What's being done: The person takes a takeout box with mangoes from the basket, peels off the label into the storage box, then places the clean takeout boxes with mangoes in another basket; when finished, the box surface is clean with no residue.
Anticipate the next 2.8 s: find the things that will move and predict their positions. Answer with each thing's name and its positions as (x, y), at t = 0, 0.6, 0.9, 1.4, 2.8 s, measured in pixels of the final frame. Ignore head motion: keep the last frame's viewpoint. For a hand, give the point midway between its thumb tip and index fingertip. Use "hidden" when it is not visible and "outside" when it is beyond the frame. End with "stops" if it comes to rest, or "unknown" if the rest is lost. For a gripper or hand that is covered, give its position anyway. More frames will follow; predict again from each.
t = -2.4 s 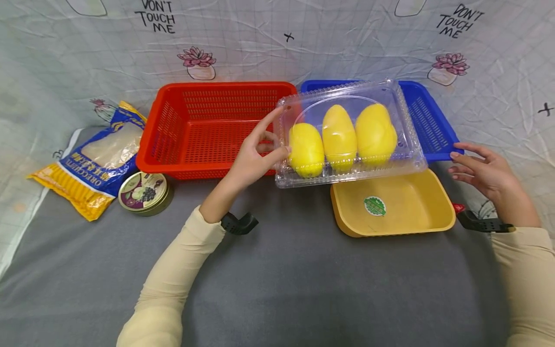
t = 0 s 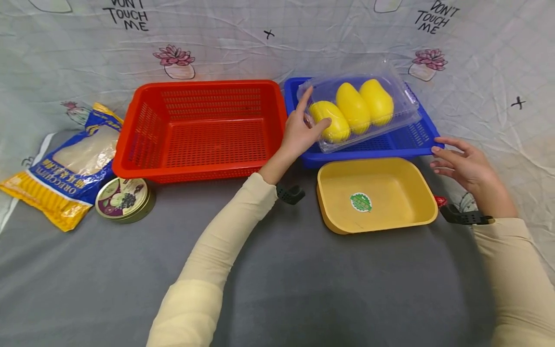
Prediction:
clear plastic takeout box with three mangoes: (358, 107) (359, 113) (355, 115) (355, 118) hidden

